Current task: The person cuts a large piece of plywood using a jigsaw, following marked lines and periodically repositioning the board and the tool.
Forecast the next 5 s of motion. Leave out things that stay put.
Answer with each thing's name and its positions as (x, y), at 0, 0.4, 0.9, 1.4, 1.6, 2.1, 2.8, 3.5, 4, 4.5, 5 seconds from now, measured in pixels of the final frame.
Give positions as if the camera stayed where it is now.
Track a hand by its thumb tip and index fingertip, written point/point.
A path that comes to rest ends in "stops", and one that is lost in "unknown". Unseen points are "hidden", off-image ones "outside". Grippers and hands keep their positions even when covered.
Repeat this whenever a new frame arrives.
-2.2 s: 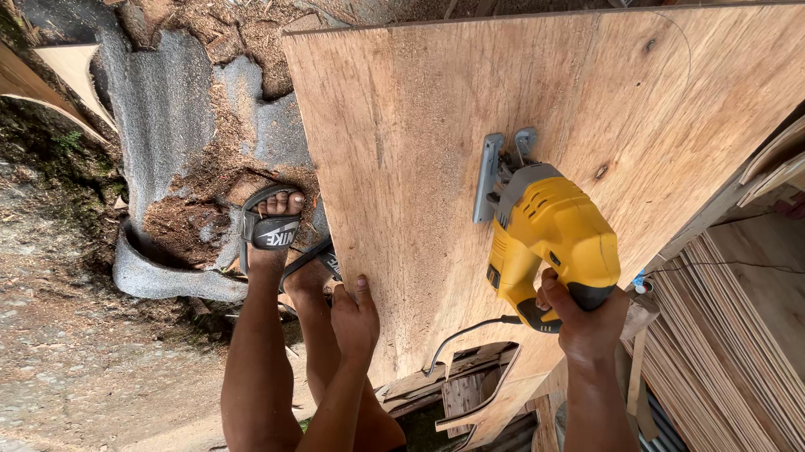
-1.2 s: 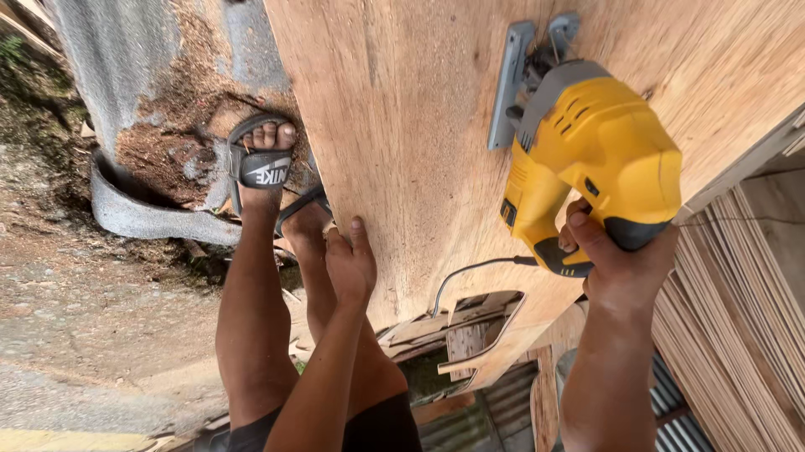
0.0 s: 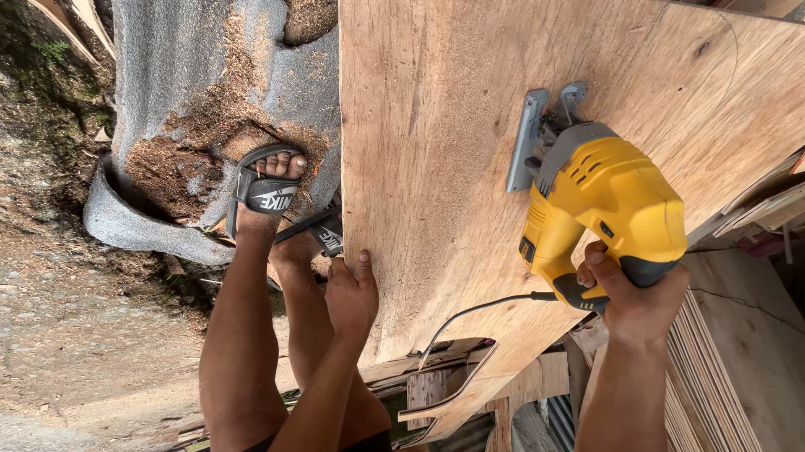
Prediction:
yellow jigsaw: (600, 205) (611, 193) (620, 171) (631, 163) (624, 190) (624, 175) (638, 150) (644, 123) (652, 105) (659, 129) (662, 103)
plywood panel with rounded corner: (430, 163) (434, 162) (436, 158) (441, 154) (441, 164) (438, 161) (441, 158) (445, 157) (446, 154) (451, 158) (448, 160)
right hand: (595, 253)/(607, 233) (602, 242)/(618, 223) (613, 224)/(631, 204) (624, 225)/(639, 204) (618, 243)/(640, 214) (618, 233)/(632, 209) (634, 211)/(646, 199) (645, 190)/(654, 182) (654, 178)/(662, 165) (657, 195)/(667, 172) (661, 182)/(673, 164)

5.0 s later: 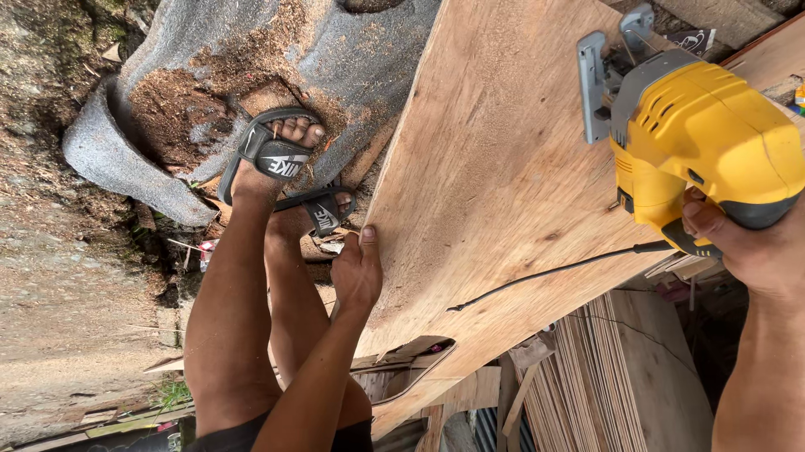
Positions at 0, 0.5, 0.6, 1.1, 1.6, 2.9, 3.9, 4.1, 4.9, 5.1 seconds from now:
yellow jigsaw: (704, 138) (698, 144) (699, 145) (705, 128) (714, 124) (710, 90) hidden hidden (664, 68) (646, 65)
plywood panel with rounded corner: (478, 157) (481, 151) (481, 152) (477, 152) (479, 153) (476, 150) (479, 148) (479, 150) (475, 152) (464, 168)
left hand: (367, 224)/(368, 252) (368, 220)/(373, 247) (368, 222)/(372, 247) (369, 223)/(369, 253) (370, 223)/(379, 245) (373, 225)/(377, 242) (373, 226)/(376, 248) (374, 228)/(377, 245) (374, 228)/(380, 254) (373, 238)/(381, 266)
right hand: (688, 206)/(703, 192) (691, 210)/(700, 193) (690, 206)/(701, 190) (694, 197)/(709, 184) (714, 202)/(728, 208) (721, 174)/(711, 170) unknown

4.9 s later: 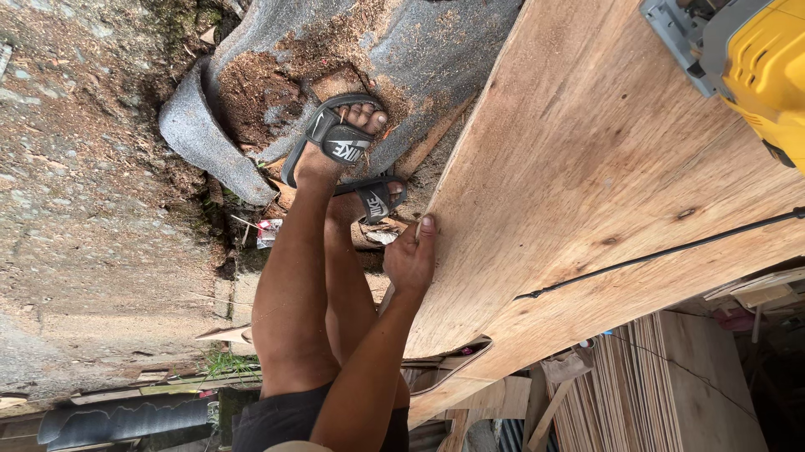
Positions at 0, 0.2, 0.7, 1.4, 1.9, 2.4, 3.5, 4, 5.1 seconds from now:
yellow jigsaw: (757, 69) (734, 67) (765, 89) (780, 332) (628, 425) (630, 403) outside outside outside
plywood panel with rounded corner: (541, 148) (527, 164) (518, 181) (601, 181) (585, 216) (593, 206) (679, 186) (697, 177) (693, 190)
left hand: (431, 217)/(432, 245) (429, 227)/(432, 257) (415, 239)/(419, 245) (489, 222)/(469, 222) (529, 245)/(492, 190) (564, 129)/(536, 161) (654, 133)/(610, 103) (668, 134)/(620, 108) (658, 145)/(619, 121)
right hand: (779, 221)/(766, 209) (759, 183)/(746, 173) (776, 199)/(763, 185) (713, 323)/(705, 303) (639, 405)/(635, 381) (626, 449)/(623, 421) outside outside outside

